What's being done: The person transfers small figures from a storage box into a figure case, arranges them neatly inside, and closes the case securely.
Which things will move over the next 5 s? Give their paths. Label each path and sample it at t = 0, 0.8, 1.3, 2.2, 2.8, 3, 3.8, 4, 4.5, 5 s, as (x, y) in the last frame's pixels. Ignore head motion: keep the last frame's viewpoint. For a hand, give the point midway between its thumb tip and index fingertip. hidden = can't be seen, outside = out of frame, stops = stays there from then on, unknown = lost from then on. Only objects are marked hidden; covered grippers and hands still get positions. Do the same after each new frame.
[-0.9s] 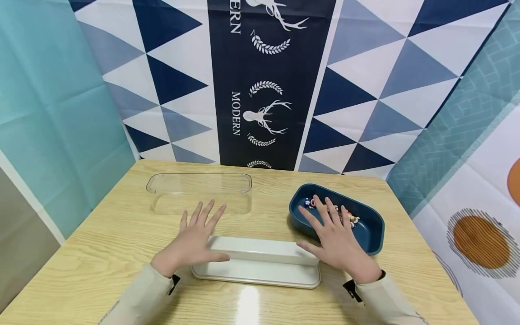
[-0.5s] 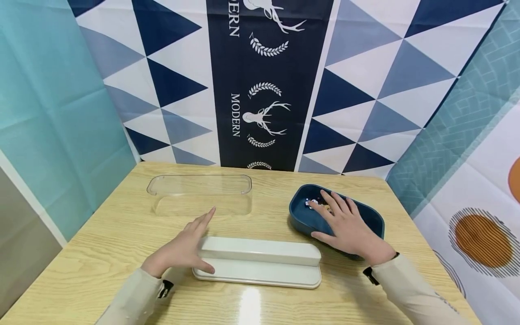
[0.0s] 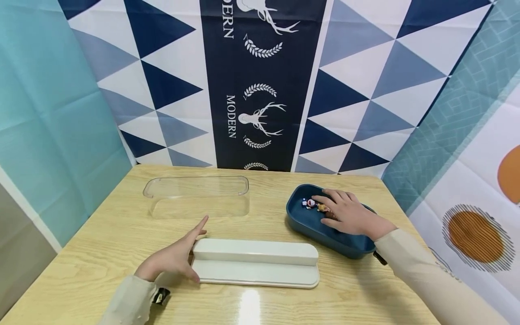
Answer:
blue, white and pink figurine: (309, 203) (309, 203) (309, 203) (306, 204) (310, 195) (310, 192) (301, 192) (298, 193) (289, 200) (270, 213)
right hand: (326, 209) (318, 200) (316, 203) (317, 203) (319, 197) (320, 194) (315, 189) (310, 190) (299, 196) (280, 210)

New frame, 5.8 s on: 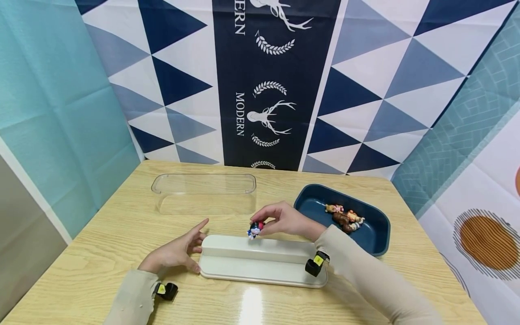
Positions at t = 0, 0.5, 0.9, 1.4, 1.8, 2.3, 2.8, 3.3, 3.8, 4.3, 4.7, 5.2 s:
blue, white and pink figurine: (256, 229) (244, 239) (234, 247) (228, 253) (226, 260) stops
right hand: (264, 227) (254, 238) (243, 245) (236, 252) (233, 260) (233, 259) (233, 258) (236, 259) (237, 259) (238, 260) (242, 259) (262, 248)

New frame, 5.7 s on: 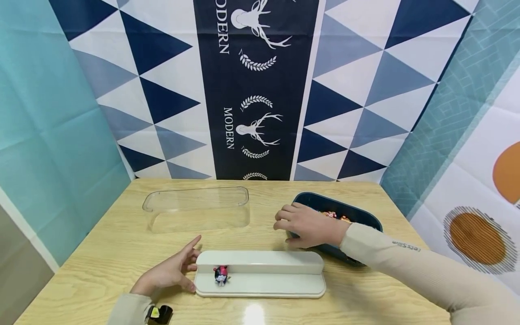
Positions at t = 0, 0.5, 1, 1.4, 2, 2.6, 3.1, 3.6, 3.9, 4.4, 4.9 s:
orange and pink figurine: (329, 215) (329, 215) (329, 215) (329, 215) (323, 215) (324, 212) (320, 204) (318, 201) (319, 198) (315, 197) (303, 206)
right hand: (288, 236) (310, 219) (323, 211) (325, 212) (332, 217) (329, 216) (326, 205) (323, 199) (324, 194) (323, 194) (312, 202)

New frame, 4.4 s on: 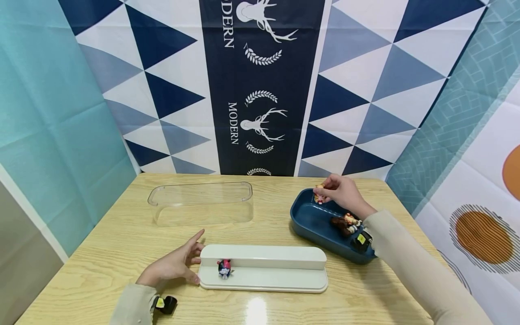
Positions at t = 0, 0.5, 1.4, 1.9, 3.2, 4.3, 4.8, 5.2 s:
orange and pink figurine: (319, 194) (307, 202) (283, 222) (271, 235) (249, 261) (254, 268) stops
right hand: (327, 190) (316, 199) (292, 218) (281, 232) (258, 261) (263, 272) (265, 272) (260, 272)

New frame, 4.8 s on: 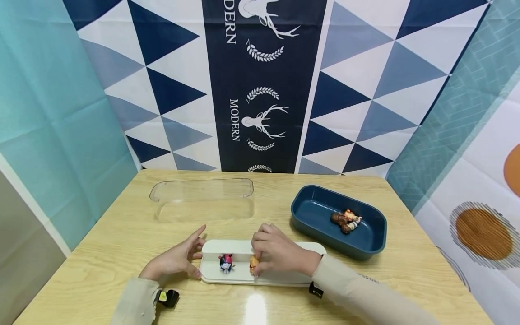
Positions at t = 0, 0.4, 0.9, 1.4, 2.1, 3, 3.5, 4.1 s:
right hand: (266, 267) (261, 267) (261, 268) (269, 263) (296, 243) (330, 212) (337, 213) (342, 219)

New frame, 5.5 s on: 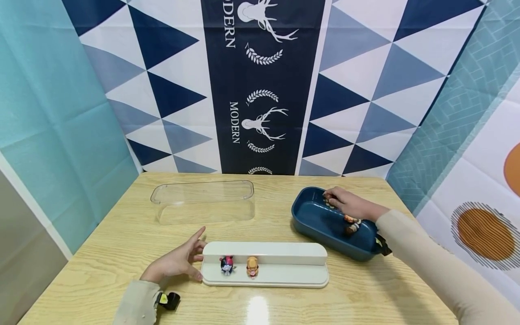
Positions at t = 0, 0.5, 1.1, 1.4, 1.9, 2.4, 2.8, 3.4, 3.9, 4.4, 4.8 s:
brown-haired figurine in yellow: (329, 200) (322, 201) (312, 205) (304, 211) (295, 218) (290, 224) (285, 231) (278, 239) (274, 250) (270, 260) (271, 263)
right hand: (335, 200) (329, 194) (320, 200) (313, 207) (305, 213) (298, 219) (295, 225) (288, 233) (283, 247) (280, 258) (280, 265)

